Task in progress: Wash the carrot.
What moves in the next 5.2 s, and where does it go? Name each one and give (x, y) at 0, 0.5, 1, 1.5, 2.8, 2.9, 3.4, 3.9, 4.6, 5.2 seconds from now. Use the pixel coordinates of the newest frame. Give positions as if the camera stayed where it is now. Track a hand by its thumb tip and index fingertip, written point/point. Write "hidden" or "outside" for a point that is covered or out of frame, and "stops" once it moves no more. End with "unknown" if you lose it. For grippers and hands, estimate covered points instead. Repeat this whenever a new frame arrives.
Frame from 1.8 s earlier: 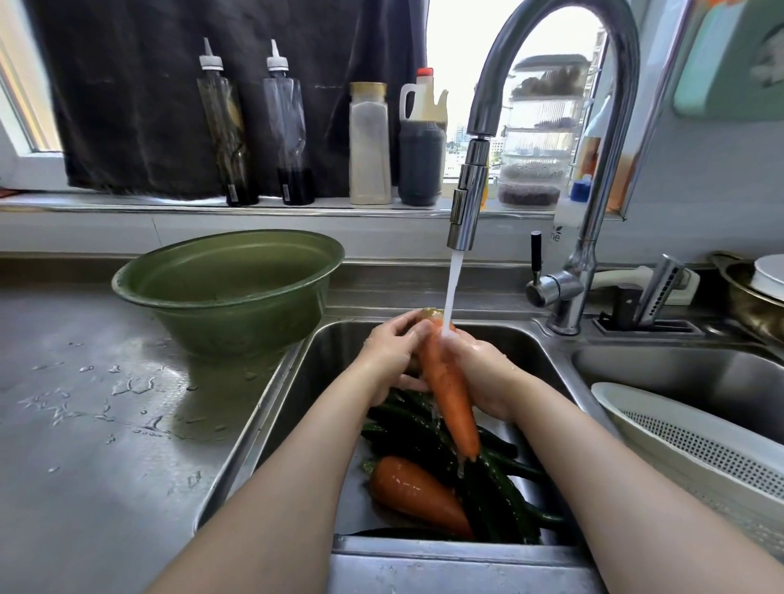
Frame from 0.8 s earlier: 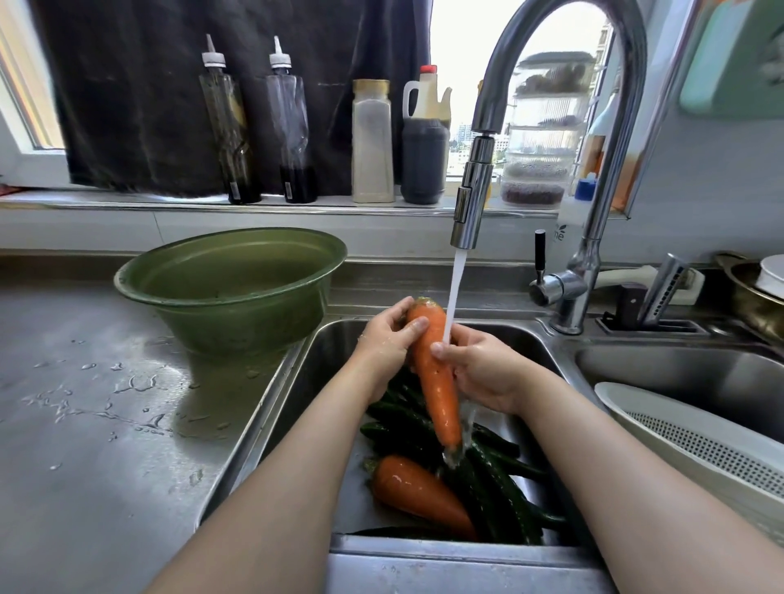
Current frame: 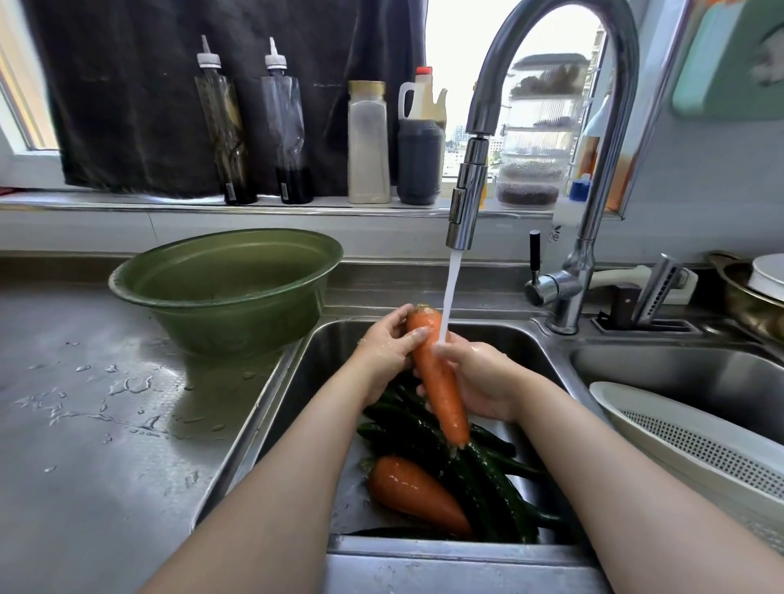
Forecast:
orange carrot: (440, 376) (437, 379) (431, 377) (430, 382) (422, 389) (421, 389) (421, 386) (419, 385) (417, 385) (422, 390)
left hand: (425, 333)/(413, 306) (422, 334)/(411, 304) (415, 332)/(406, 303) (419, 334)/(411, 305) (440, 341)/(434, 310) (437, 338)/(431, 309) (433, 336)/(428, 307) (429, 335)/(426, 309) (427, 335)/(426, 308) (439, 365)/(427, 316)
right hand: (426, 351)/(417, 339) (432, 355)/(416, 353) (426, 355)/(411, 346) (434, 356)/(414, 358) (438, 356)/(425, 373) (436, 354)/(426, 373) (436, 350)/(425, 368) (428, 345)/(424, 370) (435, 344)/(432, 368) (434, 347)/(429, 374)

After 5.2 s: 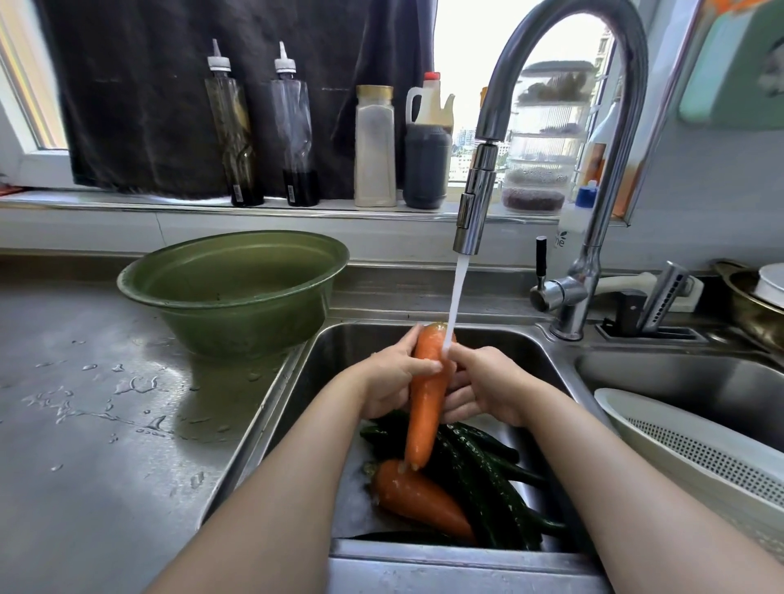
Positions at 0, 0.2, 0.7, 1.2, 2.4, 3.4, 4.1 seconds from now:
orange carrot: (426, 394) (412, 383) (428, 398) (424, 383) (456, 381) (438, 385) (420, 388)
left hand: (444, 369)/(432, 320) (437, 360)/(442, 326) (450, 363)/(465, 373) (439, 341)/(460, 362) (443, 320)/(452, 335) (466, 375)/(448, 358) (440, 366)/(435, 370)
right hand: (439, 351)/(433, 378) (442, 343)/(445, 327) (452, 335)/(447, 330) (434, 337)/(439, 333) (433, 329)/(431, 345) (444, 326)/(434, 324) (425, 357)/(425, 347)

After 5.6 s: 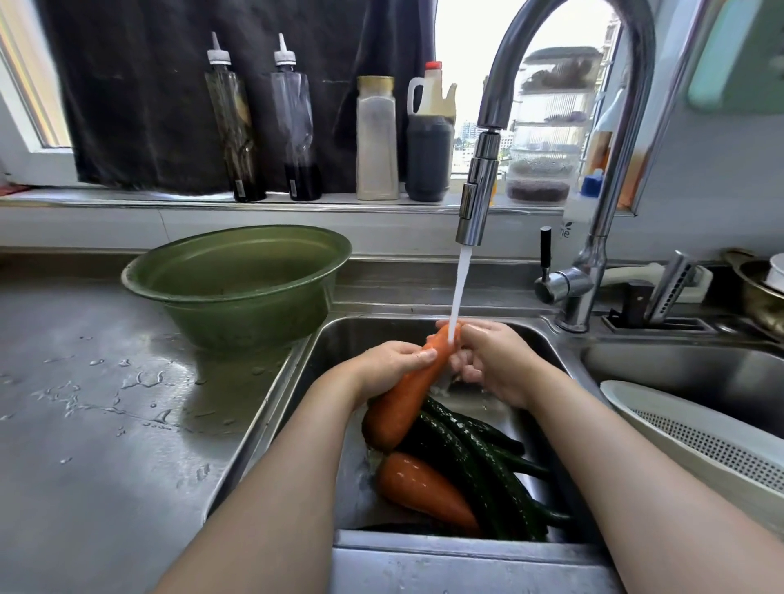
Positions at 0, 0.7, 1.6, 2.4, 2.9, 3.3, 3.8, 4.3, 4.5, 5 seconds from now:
orange carrot: (412, 387) (416, 387) (431, 385) (414, 375) (417, 367) (419, 370) (425, 370) (423, 357) (422, 353) (420, 350)
left hand: (439, 350)/(442, 364) (439, 356)/(435, 353) (455, 388)/(432, 357) (440, 388)/(432, 351) (440, 377)/(440, 346) (451, 363)/(441, 339) (452, 385)/(466, 340) (446, 380)/(434, 336) (432, 379)/(433, 337) (427, 376)/(435, 337)
right hand: (450, 337)/(435, 332) (442, 351)/(432, 330) (440, 337)/(433, 329) (453, 343)/(443, 326) (447, 346)/(444, 331) (434, 328)/(437, 328) (440, 325)/(440, 333) (444, 349)/(449, 323) (447, 348)/(449, 331) (432, 352)/(444, 337)

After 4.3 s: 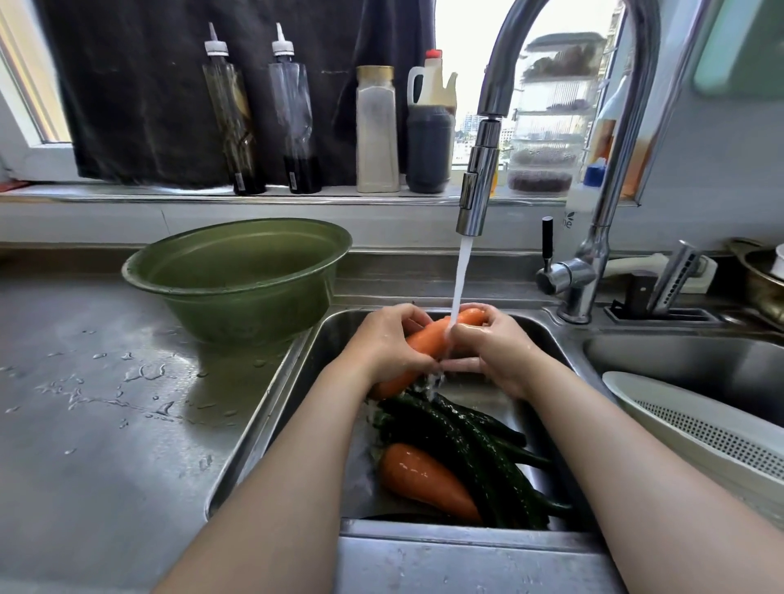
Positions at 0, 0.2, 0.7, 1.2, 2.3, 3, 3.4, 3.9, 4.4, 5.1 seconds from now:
orange carrot: (424, 349) (423, 345) (421, 342) (424, 340) (421, 352) (446, 358) (453, 349) (458, 348) (452, 346) (458, 362)
left hand: (447, 371)/(435, 328) (433, 371)/(434, 329) (428, 368)/(436, 329) (436, 362)/(440, 322) (441, 355)/(443, 330) (450, 346)/(461, 362) (443, 359)/(473, 331) (455, 362)/(482, 332) (441, 358)/(467, 337) (447, 350)/(449, 340)
right hand: (445, 341)/(450, 315) (448, 340)/(450, 322) (434, 343)/(445, 329) (438, 343)/(447, 329) (454, 333)/(452, 311) (465, 317)/(460, 294) (470, 311)/(465, 294) (468, 303)/(473, 293) (467, 303)/(476, 293) (446, 327)/(438, 338)

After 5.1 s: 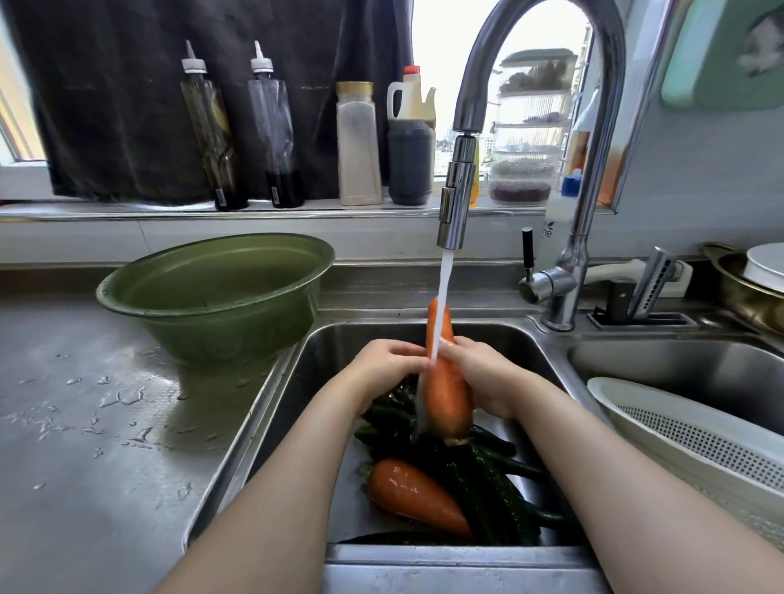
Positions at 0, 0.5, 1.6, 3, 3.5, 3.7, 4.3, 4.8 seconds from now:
orange carrot: (445, 374) (448, 388) (442, 392) (385, 427) (388, 409) (387, 408) (396, 406) (392, 419)
left hand: (433, 362)/(435, 352) (448, 348)/(449, 329) (428, 303)/(452, 308) (425, 393)/(412, 397) (430, 386)/(418, 389) (430, 386)/(418, 388) (432, 384)/(432, 379) (433, 404)/(426, 402)
right hand: (432, 340)/(425, 350) (420, 382)/(423, 360) (429, 379)/(413, 351) (436, 357)/(424, 372) (435, 365)/(426, 355) (440, 364)/(432, 359) (432, 354)/(427, 354) (440, 374)/(436, 376)

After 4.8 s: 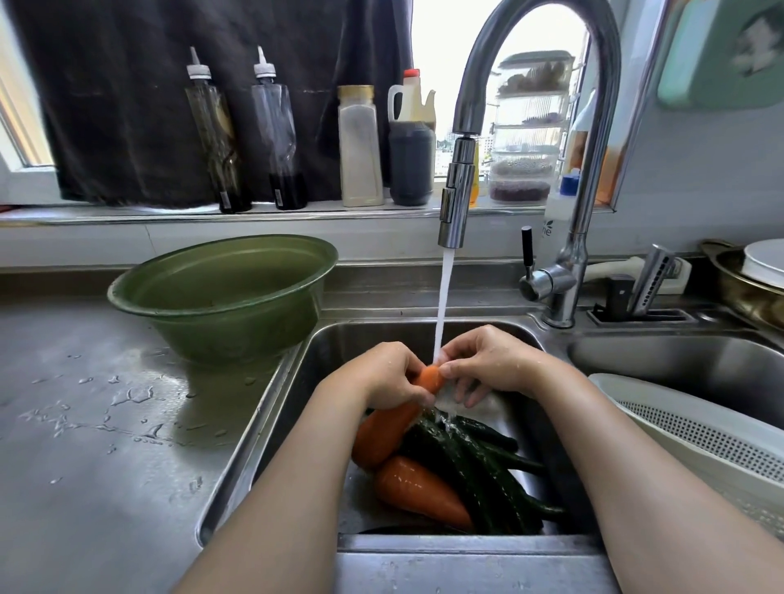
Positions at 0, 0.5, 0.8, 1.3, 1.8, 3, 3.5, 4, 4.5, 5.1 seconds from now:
orange carrot: (396, 415) (396, 414) (398, 408) (397, 403) (433, 407) (425, 360) (436, 358) (433, 361) (429, 362) (420, 366)
left hand: (436, 400)/(428, 398) (437, 399)/(429, 396) (441, 390)/(437, 386) (435, 373)/(430, 373) (442, 326)/(456, 346) (407, 313)/(439, 339) (420, 312)/(441, 320) (416, 312)/(435, 325) (417, 314)/(434, 326) (422, 315)/(428, 329)
right hand: (443, 371)/(438, 373) (441, 365)/(442, 375) (446, 356)/(441, 370) (443, 338)/(437, 356) (445, 359)/(445, 374) (423, 357)/(419, 345) (433, 328)/(425, 333) (432, 343)/(420, 344) (430, 342)/(423, 348) (422, 339)/(414, 344)

